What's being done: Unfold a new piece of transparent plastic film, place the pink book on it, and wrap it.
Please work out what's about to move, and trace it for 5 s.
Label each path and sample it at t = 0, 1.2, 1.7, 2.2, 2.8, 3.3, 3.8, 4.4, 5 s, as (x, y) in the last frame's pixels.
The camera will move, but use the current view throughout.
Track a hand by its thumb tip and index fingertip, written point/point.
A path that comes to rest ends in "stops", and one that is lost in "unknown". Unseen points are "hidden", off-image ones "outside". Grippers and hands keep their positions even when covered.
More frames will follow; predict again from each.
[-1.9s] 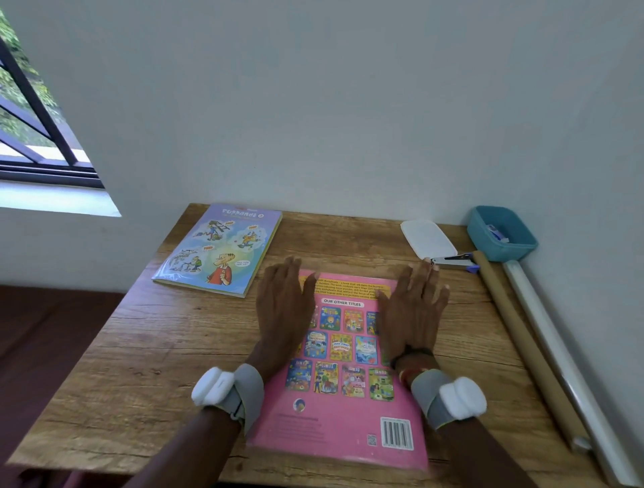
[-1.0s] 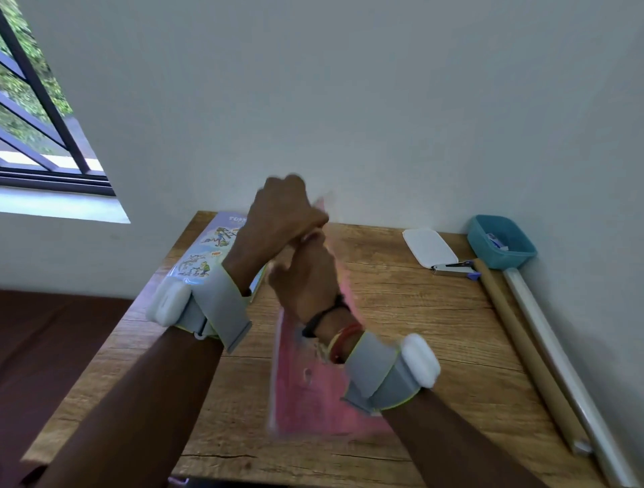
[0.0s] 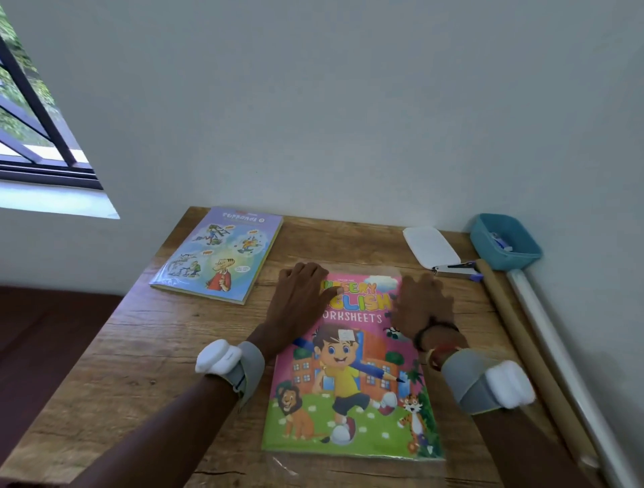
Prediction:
pink plastic-wrapped worksheets book: (352, 360) (351, 365) (351, 360) (352, 358) (350, 363) (349, 369) (348, 370) (350, 369) (368, 337)
left hand: (338, 286)/(326, 277) (318, 278)/(303, 278) (347, 269)/(334, 276) (314, 255)/(306, 275) (321, 275)/(307, 281) (335, 281)/(344, 280) (342, 292)/(345, 277) (374, 284)/(383, 279) (303, 331)/(293, 325)
right hand: (393, 309)/(402, 289) (388, 282)/(395, 281) (382, 268)/(397, 269) (390, 245)/(394, 259) (394, 266)/(397, 271) (353, 292)/(357, 283) (396, 297)/(402, 284) (264, 401)/(307, 368) (360, 318)/(398, 300)

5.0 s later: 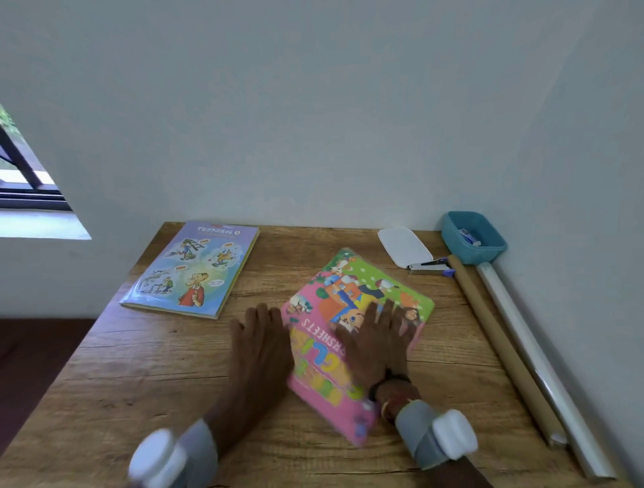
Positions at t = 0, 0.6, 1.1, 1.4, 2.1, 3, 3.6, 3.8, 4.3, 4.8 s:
pink plastic-wrapped worksheets book: (347, 340) (323, 361) (325, 365) (325, 366) (322, 366) (326, 373) (326, 372) (324, 371) (326, 363) (324, 365)
left hand: (282, 340)/(273, 334) (308, 309)/(307, 290) (300, 290)/(299, 284) (299, 286)/(293, 284) (291, 284)/(282, 286) (293, 285)/(278, 288) (290, 277)/(270, 278) (298, 275)/(271, 265) (287, 272)/(274, 279) (283, 266)/(276, 276)
right hand: (338, 322)/(375, 301) (318, 342)/(326, 308) (313, 307)/(315, 291) (319, 286)/(326, 285) (323, 290)/(326, 288) (332, 284)/(331, 290) (335, 295)/(350, 288) (296, 310)/(314, 284) (316, 280)/(337, 282) (347, 285)/(354, 291)

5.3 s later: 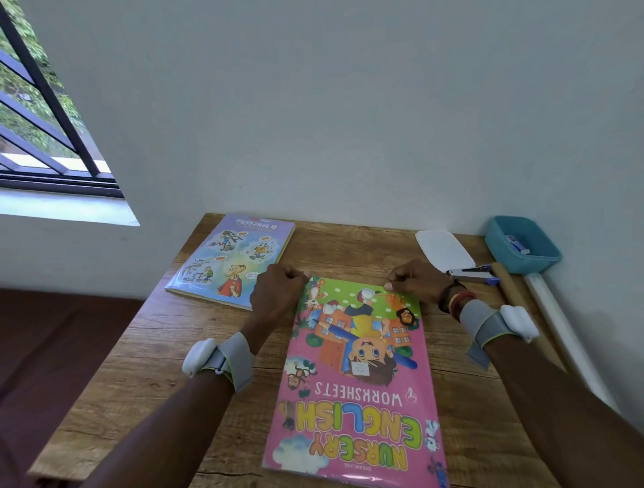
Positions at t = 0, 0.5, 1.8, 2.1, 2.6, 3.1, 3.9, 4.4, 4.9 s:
pink plastic-wrapped worksheets book: (357, 370) (356, 374) (355, 377) (355, 376) (375, 346) (373, 342) (368, 339) stops
left hand: (309, 271)/(305, 283) (305, 275)/(300, 280) (303, 291)/(313, 284) (305, 295)/(316, 288) (377, 300)/(366, 292) (348, 305)/(332, 282) (328, 305)/(321, 280) (342, 299)/(336, 282) (338, 296)/(340, 277)
right hand: (386, 288)/(388, 293) (390, 285)/(397, 288) (401, 308)/(397, 294) (332, 317)/(339, 290) (401, 320)/(437, 317) (378, 311)/(391, 288) (361, 321)/(372, 298) (392, 312)/(397, 289) (407, 298)/(418, 281)

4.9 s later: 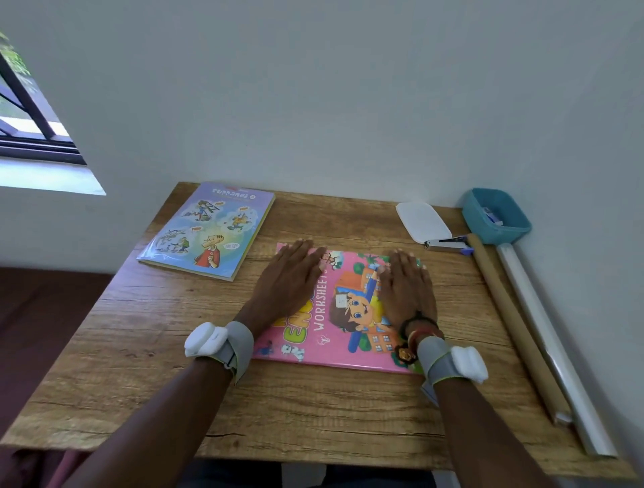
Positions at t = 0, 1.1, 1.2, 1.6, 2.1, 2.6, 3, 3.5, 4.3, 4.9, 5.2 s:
left hand: (319, 265)/(320, 248) (316, 272)/(286, 249) (319, 265)/(301, 249) (322, 267)/(320, 248) (328, 264)/(317, 253) (316, 268)/(316, 251) (324, 259)/(320, 244) (321, 257)/(313, 243) (318, 242)/(314, 245) (325, 254)/(318, 236) (334, 275)/(322, 256)
right hand: (386, 267)/(397, 251) (400, 292)/(425, 272) (369, 280)/(386, 252) (373, 269)/(380, 251) (394, 299)/(429, 310) (325, 266)/(325, 244) (363, 258)/(377, 239) (355, 250)/(363, 238) (383, 241)/(381, 239) (369, 250)/(380, 235) (328, 260)/(340, 240)

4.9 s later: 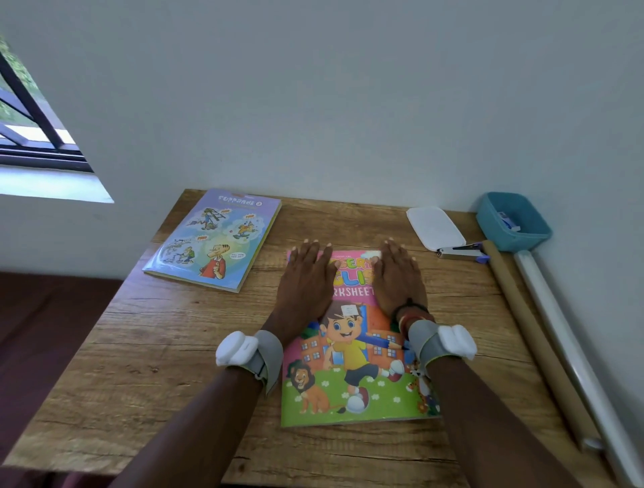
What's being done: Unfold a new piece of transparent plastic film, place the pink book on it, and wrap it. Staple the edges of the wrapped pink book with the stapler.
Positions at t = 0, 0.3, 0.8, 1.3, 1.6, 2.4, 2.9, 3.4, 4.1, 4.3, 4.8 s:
pink plastic-wrapped worksheets book: (353, 331) (353, 330) (351, 329) (350, 330) (351, 329) (353, 330) (357, 331) (362, 335) (363, 341) stops
small blue and silver stapler: (463, 252) (463, 252) (463, 252) (463, 252) (463, 252) (463, 252) (463, 252) (463, 252) (453, 252) (449, 255) (339, 217)
left hand: (333, 264)/(325, 245) (342, 287)/(329, 266) (330, 302)/(316, 281) (331, 347)/(310, 314) (331, 347)/(307, 311) (327, 320)/(296, 290) (327, 273)/(298, 292) (337, 266)/(314, 249) (330, 254)/(321, 264) (316, 250)/(308, 264) (302, 241)/(295, 261)
right hand: (379, 259)/(390, 243) (336, 272)/(349, 251) (377, 310)/(386, 284) (357, 358)/(373, 319) (386, 362)/(395, 321) (370, 337)/(415, 313) (395, 304)/(414, 311) (425, 299)/(420, 296) (464, 257)/(460, 241) (462, 256)/(460, 250) (336, 216)/(340, 220)

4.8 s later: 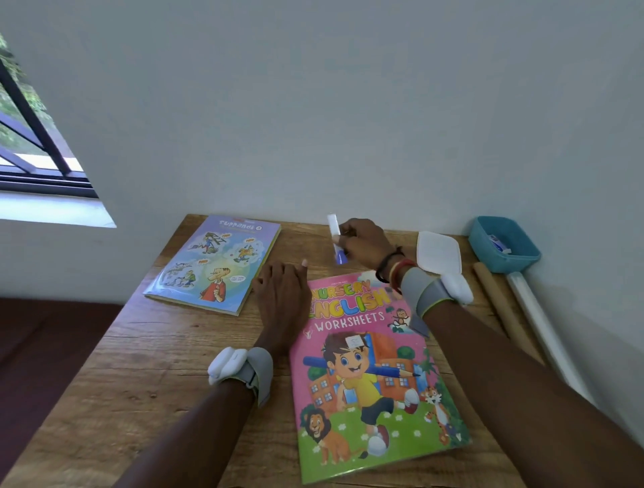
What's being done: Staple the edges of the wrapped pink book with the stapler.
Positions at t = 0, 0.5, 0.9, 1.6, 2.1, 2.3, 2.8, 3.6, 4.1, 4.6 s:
small blue and silver stapler: (337, 241) (304, 261) (294, 267) (339, 266) (374, 245) (408, 252) (394, 263) (390, 283) (399, 278) (374, 279)
left hand: (301, 264)/(294, 284) (291, 266)/(292, 284) (281, 266)/(282, 274) (313, 263)/(308, 274) (347, 268)/(334, 280) (367, 267)/(359, 276) (375, 269)/(370, 273) (328, 275)/(315, 285) (378, 298)/(371, 295) (358, 292)/(353, 294)
right hand: (334, 240)/(338, 244) (305, 261)/(311, 267) (299, 276)/(301, 278) (338, 268)/(345, 272) (374, 242)/(374, 245) (405, 249)/(407, 252) (391, 266)/(392, 268) (386, 283)/(382, 287) (396, 275)/(395, 280) (372, 272)/(372, 276)

